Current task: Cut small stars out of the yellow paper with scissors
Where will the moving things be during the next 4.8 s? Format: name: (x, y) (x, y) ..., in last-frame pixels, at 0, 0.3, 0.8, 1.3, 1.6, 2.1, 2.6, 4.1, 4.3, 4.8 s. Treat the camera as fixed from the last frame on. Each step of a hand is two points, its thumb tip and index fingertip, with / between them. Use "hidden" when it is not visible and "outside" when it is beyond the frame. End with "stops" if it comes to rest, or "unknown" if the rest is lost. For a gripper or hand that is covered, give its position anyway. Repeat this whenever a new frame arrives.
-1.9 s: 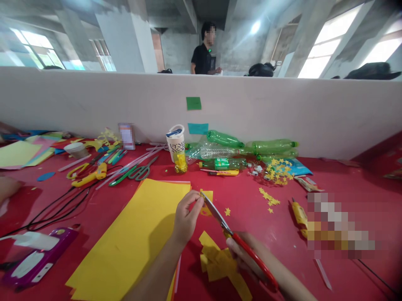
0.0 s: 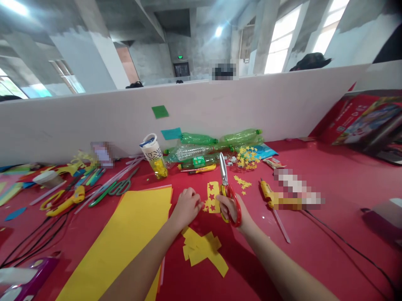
red-handled scissors: (227, 189) (223, 191) (228, 189) (226, 190) (226, 191) (216, 196) (212, 203) (205, 217) stops
yellow paper strip with star-shaped holes: (214, 197) (209, 199) (196, 186) stops
plain yellow paper strip: (216, 258) (216, 258) (216, 258) (216, 254) (213, 242) (203, 212) (190, 203) (181, 200) stops
left hand: (203, 203)/(201, 205) (206, 201)/(206, 206) (190, 185)/(191, 182) (209, 254)/(211, 241) (204, 238)/(208, 237) (200, 209)/(198, 211) (192, 201)/(193, 207) (180, 197)/(183, 202) stops
right hand: (217, 196)/(225, 209) (213, 197)/(220, 207) (218, 193)/(224, 201) (217, 194)/(223, 203) (216, 195)/(222, 204) (208, 206)/(214, 212) (203, 212)/(212, 216) (199, 222)/(210, 231) stops

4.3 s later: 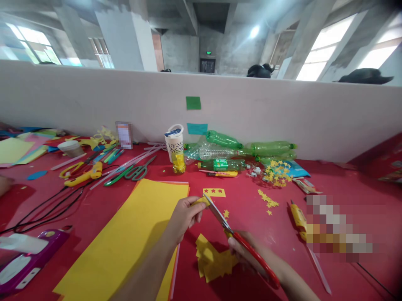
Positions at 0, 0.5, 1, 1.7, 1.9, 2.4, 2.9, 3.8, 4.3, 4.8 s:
plain yellow paper strip: (200, 202) (200, 203) (199, 203) (199, 203) (198, 203) (199, 203) (197, 210) (195, 215) (195, 215) (202, 219)

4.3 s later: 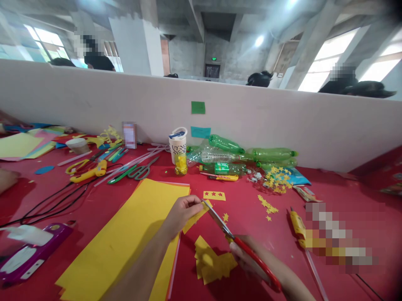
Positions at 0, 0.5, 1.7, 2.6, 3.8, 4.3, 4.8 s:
plain yellow paper strip: (196, 217) (202, 221) (208, 218) (207, 204) (189, 193) stops
left hand: (204, 205)/(201, 210) (205, 204)/(200, 211) (206, 204)/(203, 213) (212, 215)/(212, 214) (199, 197)/(202, 206) (200, 199)/(203, 210) (201, 200)/(202, 210)
right hand: (229, 244)/(240, 257) (229, 241)/(235, 257) (227, 239)/(230, 259) (235, 231)/(235, 253) (222, 242)/(229, 258) (227, 244)/(233, 260) (227, 243)/(233, 259)

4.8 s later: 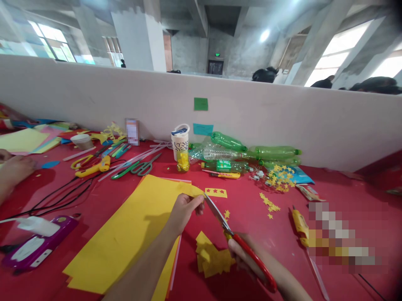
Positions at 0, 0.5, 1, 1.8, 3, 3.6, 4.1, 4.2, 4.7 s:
plain yellow paper strip: (190, 191) (191, 189) (192, 189) (193, 189) (192, 198) (193, 198) (192, 196) (193, 193) (200, 181)

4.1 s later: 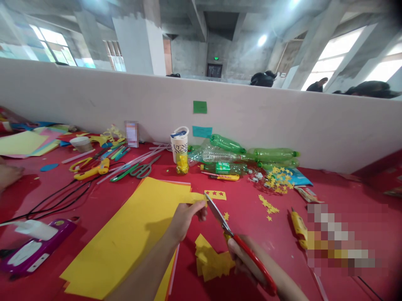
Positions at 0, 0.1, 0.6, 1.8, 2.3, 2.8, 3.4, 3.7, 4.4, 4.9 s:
plain yellow paper strip: (192, 198) (192, 196) (199, 184) (207, 185) (206, 185) (206, 185) (201, 186) (201, 186) (198, 187) (198, 186)
left hand: (204, 201)/(207, 212) (204, 200)/(206, 213) (199, 195)/(199, 203) (201, 199)/(202, 206) (201, 199)/(202, 206) (201, 199)/(201, 206) (200, 200)/(199, 209) stops

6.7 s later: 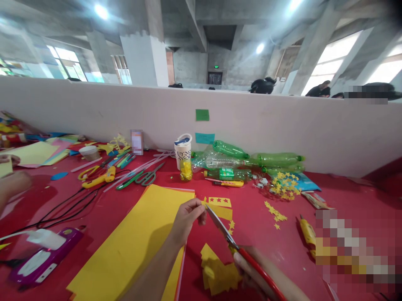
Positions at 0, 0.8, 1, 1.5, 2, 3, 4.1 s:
plain yellow paper strip: (219, 211) (219, 213) (218, 214) (218, 205) (216, 198) (216, 197) (214, 208)

